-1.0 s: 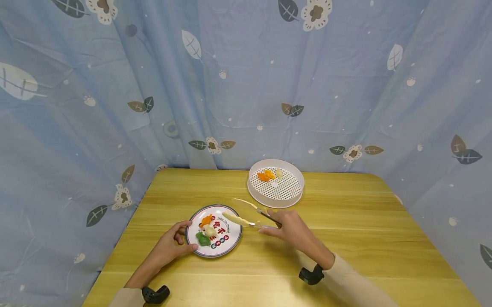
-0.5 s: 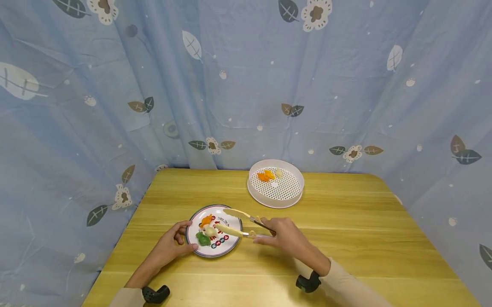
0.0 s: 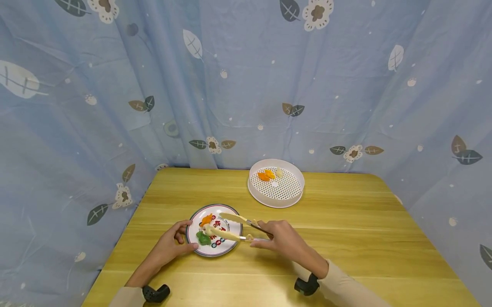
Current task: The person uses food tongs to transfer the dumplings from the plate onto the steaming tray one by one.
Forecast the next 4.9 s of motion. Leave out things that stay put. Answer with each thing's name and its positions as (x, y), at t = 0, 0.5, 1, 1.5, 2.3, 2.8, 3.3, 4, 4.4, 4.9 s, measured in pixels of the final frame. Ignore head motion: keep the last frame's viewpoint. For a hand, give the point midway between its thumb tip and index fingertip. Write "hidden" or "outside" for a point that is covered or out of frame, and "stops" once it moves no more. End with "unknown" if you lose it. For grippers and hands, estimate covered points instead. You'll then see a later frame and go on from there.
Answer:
food tongs with cream tips: (246, 230) (242, 234) (241, 235) (242, 235) (253, 222) (264, 212) (276, 202) (286, 195) stops
white dumpling: (209, 230) (209, 230) (211, 229) (212, 227) (223, 212) (234, 198) (249, 187) (263, 179) (265, 180) (266, 181)
right hand: (252, 240) (249, 243) (244, 238) (246, 237) (258, 227) (267, 217) (280, 207) (289, 199) stops

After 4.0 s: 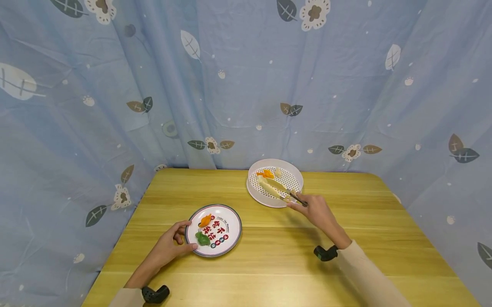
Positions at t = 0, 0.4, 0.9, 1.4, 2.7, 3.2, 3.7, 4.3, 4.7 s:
food tongs with cream tips: (284, 194) (285, 192) (285, 191) (285, 192) (257, 213) (250, 221) (243, 230) (237, 239) (235, 240)
right hand: (288, 199) (289, 196) (289, 200) (288, 197) (261, 221) (255, 231) (245, 238) (239, 242) (237, 245)

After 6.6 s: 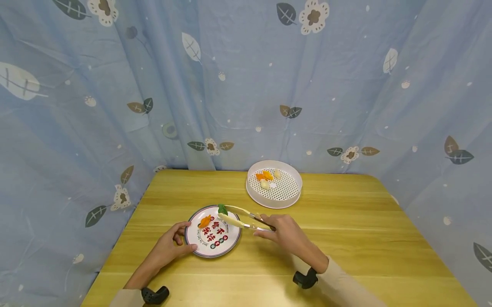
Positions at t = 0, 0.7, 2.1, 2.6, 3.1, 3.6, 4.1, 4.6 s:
food tongs with cream tips: (252, 221) (267, 207) (293, 193) (293, 192) (290, 191) (290, 191) (290, 189) (278, 193)
green dumpling: (223, 210) (242, 193) (274, 180) stops
right hand: (254, 228) (269, 212) (295, 197) (295, 198) (297, 200) (296, 201) (294, 198) (281, 199)

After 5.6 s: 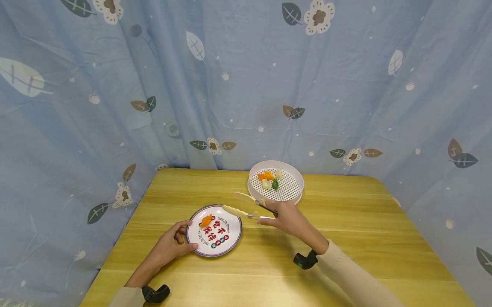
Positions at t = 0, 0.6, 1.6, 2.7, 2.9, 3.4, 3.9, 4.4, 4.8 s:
food tongs with cream tips: (254, 209) (243, 218) (234, 224) (234, 224) (234, 225) (237, 224) (242, 219) (252, 213) (261, 208)
orange dumpling: (206, 221) (206, 221) (206, 221) (208, 221) (209, 220) (212, 218) (218, 211) (228, 204) (237, 197)
right hand: (262, 220) (249, 229) (237, 227) (237, 228) (237, 228) (239, 227) (246, 224) (255, 218) (264, 216)

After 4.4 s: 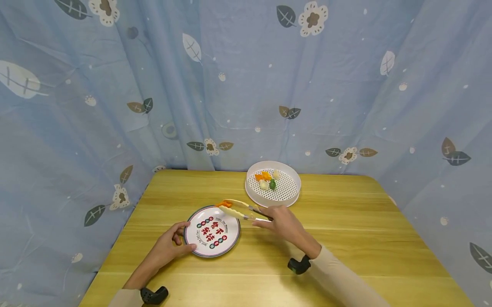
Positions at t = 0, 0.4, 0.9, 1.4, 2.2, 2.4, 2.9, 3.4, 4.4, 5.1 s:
food tongs with cream tips: (249, 213) (258, 208) (275, 200) (285, 195) (298, 192) (298, 191) (297, 190) (297, 190) (287, 194) (264, 215)
orange dumpling: (225, 204) (235, 197) (252, 187) (265, 180) (283, 181) (285, 181) (284, 182) stops
right hand: (252, 218) (261, 216) (275, 205) (289, 199) (303, 202) (305, 203) (303, 201) (301, 200) (291, 198) (267, 222)

